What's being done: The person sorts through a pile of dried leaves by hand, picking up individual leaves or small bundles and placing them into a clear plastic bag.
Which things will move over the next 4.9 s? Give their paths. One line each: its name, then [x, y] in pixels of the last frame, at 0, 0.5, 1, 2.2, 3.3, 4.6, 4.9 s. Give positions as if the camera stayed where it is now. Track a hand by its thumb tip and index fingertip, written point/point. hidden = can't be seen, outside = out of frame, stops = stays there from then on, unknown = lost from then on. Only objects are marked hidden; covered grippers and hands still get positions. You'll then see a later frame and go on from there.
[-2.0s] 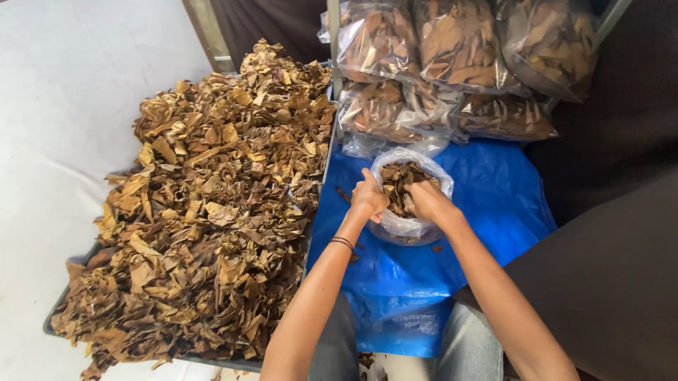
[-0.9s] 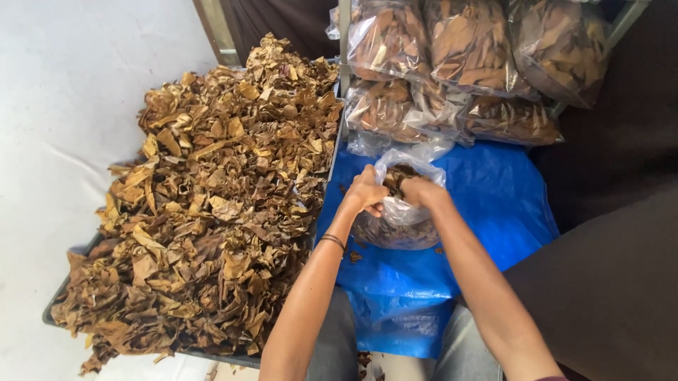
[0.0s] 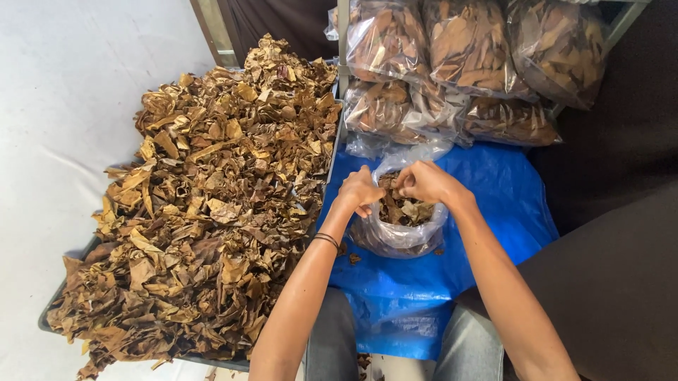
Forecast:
left hand: [387, 192]/[364, 172] [379, 189]/[367, 173] [384, 187]/[367, 172] [352, 156]/[336, 153] [154, 216]/[152, 204] [144, 260]/[128, 252] [145, 256]/[124, 235]
right hand: [402, 196]/[398, 192] [405, 223]/[400, 220] [413, 214]/[408, 211] [377, 180]/[374, 180] [194, 212]/[187, 207] [160, 233]/[154, 228] [157, 223]/[157, 219]

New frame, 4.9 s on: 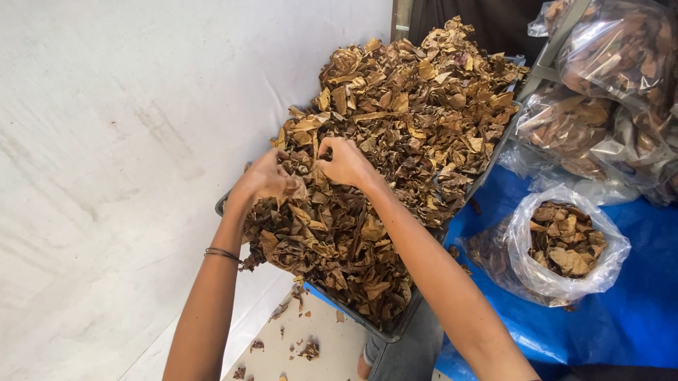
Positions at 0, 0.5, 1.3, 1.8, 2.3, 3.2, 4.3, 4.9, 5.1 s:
handful of dried brown leaves: hidden [300, 166] [345, 146] [363, 154] [363, 169] [379, 144] [504, 162] [576, 224] [578, 228]
left hand: [298, 189]/[287, 166] [298, 171]/[294, 151] [339, 148]/[339, 136] [353, 170]/[354, 155] [353, 187]/[351, 178] [376, 160]/[363, 144] [483, 169]/[485, 159] [548, 234]/[555, 221] [556, 240]/[559, 226]
right hand: [320, 165]/[320, 162] [320, 172]/[322, 166] [349, 143]/[352, 130] [384, 141]/[378, 130] [372, 182]/[365, 158] [390, 152]/[390, 130] [509, 163]/[516, 145] [583, 219]/[583, 203] [581, 228]/[584, 209]

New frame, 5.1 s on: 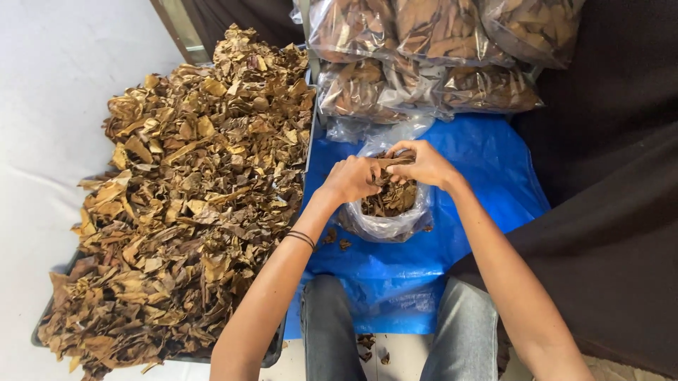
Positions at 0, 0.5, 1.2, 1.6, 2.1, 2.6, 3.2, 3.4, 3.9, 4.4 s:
handful of dried brown leaves: [390, 171] [389, 179] [380, 182] [384, 186] hidden hidden hidden hidden hidden hidden
left hand: [379, 189]/[378, 176] [373, 181]/[375, 172] [359, 172]/[356, 161] [352, 167]/[353, 158] [353, 166]/[353, 157] [351, 168]/[351, 158] [351, 164]/[344, 155] [326, 161]/[321, 152] [214, 203]/[210, 193] [186, 245]/[190, 231]
right hand: [391, 170]/[389, 154] [395, 165]/[397, 166] [366, 180]/[368, 176] [362, 195]/[367, 202] [375, 203]/[369, 203] [374, 210]/[372, 212] [355, 195]/[356, 195] [334, 192]/[335, 192] [235, 219]/[230, 210] [213, 231]/[208, 229]

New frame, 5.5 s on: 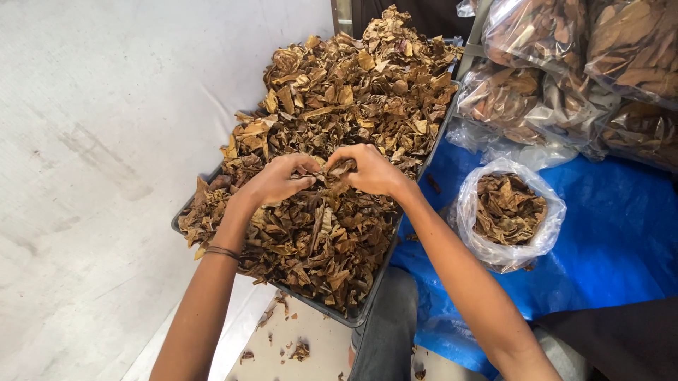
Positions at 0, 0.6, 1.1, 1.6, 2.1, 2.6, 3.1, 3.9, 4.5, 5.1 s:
handful of dried brown leaves: [328, 174] [336, 162] [339, 165] [352, 163] [347, 161] [330, 167] [314, 193] [337, 166] [434, 151] [517, 187]
left hand: [314, 180]/[320, 169] [330, 178]/[328, 160] [324, 175]/[326, 164] [343, 202]/[328, 191] [338, 167]/[342, 168] [320, 167]/[322, 162] [305, 216]/[307, 200] [324, 173]/[325, 160] [431, 162]/[428, 142] [502, 192]/[509, 169]
right hand: [338, 176]/[323, 167] [338, 158]/[334, 147] [350, 165]/[342, 152] [360, 161]/[356, 150] [357, 159]/[358, 153] [336, 159]/[340, 149] [324, 204]/[317, 185] [350, 164]/[345, 157] [437, 154]/[442, 142] [523, 190]/[527, 177]

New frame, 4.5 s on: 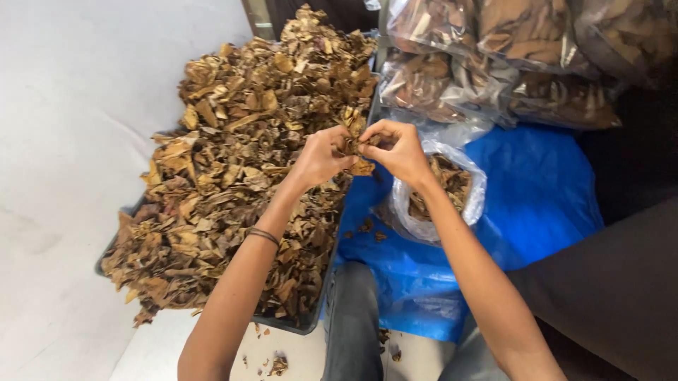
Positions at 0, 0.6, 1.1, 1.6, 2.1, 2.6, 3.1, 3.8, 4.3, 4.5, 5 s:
handful of dried brown leaves: [357, 146] [440, 166] [439, 182] [441, 184] [441, 184] [441, 184] [440, 182] [444, 183] [437, 189] [438, 188] hidden
left hand: [357, 156]/[352, 137] [429, 173]/[432, 151] [425, 188]/[429, 176] [427, 186]/[424, 185] [427, 187]/[424, 184] [439, 193]/[433, 186] [437, 193]/[428, 189] [452, 194]/[454, 181] [433, 207]/[441, 191] [433, 207]/[441, 192] [423, 183]/[420, 148]
right hand: [358, 149]/[360, 136] [444, 169]/[445, 157] [447, 187]/[450, 176] [447, 185]/[458, 180] [455, 198]/[457, 192] [454, 193]/[447, 183] [452, 184]/[451, 172] [457, 175]/[448, 169] [451, 194]/[443, 190] [448, 195]/[441, 189] [418, 193]/[431, 168]

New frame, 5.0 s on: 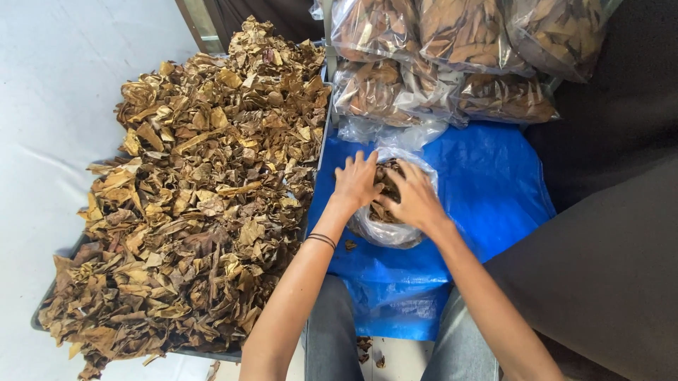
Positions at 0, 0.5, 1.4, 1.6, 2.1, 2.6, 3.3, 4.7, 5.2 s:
left hand: [382, 186]/[375, 152] [358, 187]/[367, 153] [365, 179]/[378, 145] [367, 177]/[378, 144] [361, 177]/[367, 147] [374, 175]/[371, 149] [365, 167]/[372, 162] [370, 167]/[364, 154] [310, 132]/[303, 124]
right hand: [376, 198]/[386, 171] [377, 207]/[383, 178] [382, 208]/[382, 182] [382, 209]/[382, 185] [369, 201]/[380, 175] [386, 187]/[393, 163] [375, 209]/[392, 174] [376, 189]/[389, 176] [361, 148]/[364, 141]

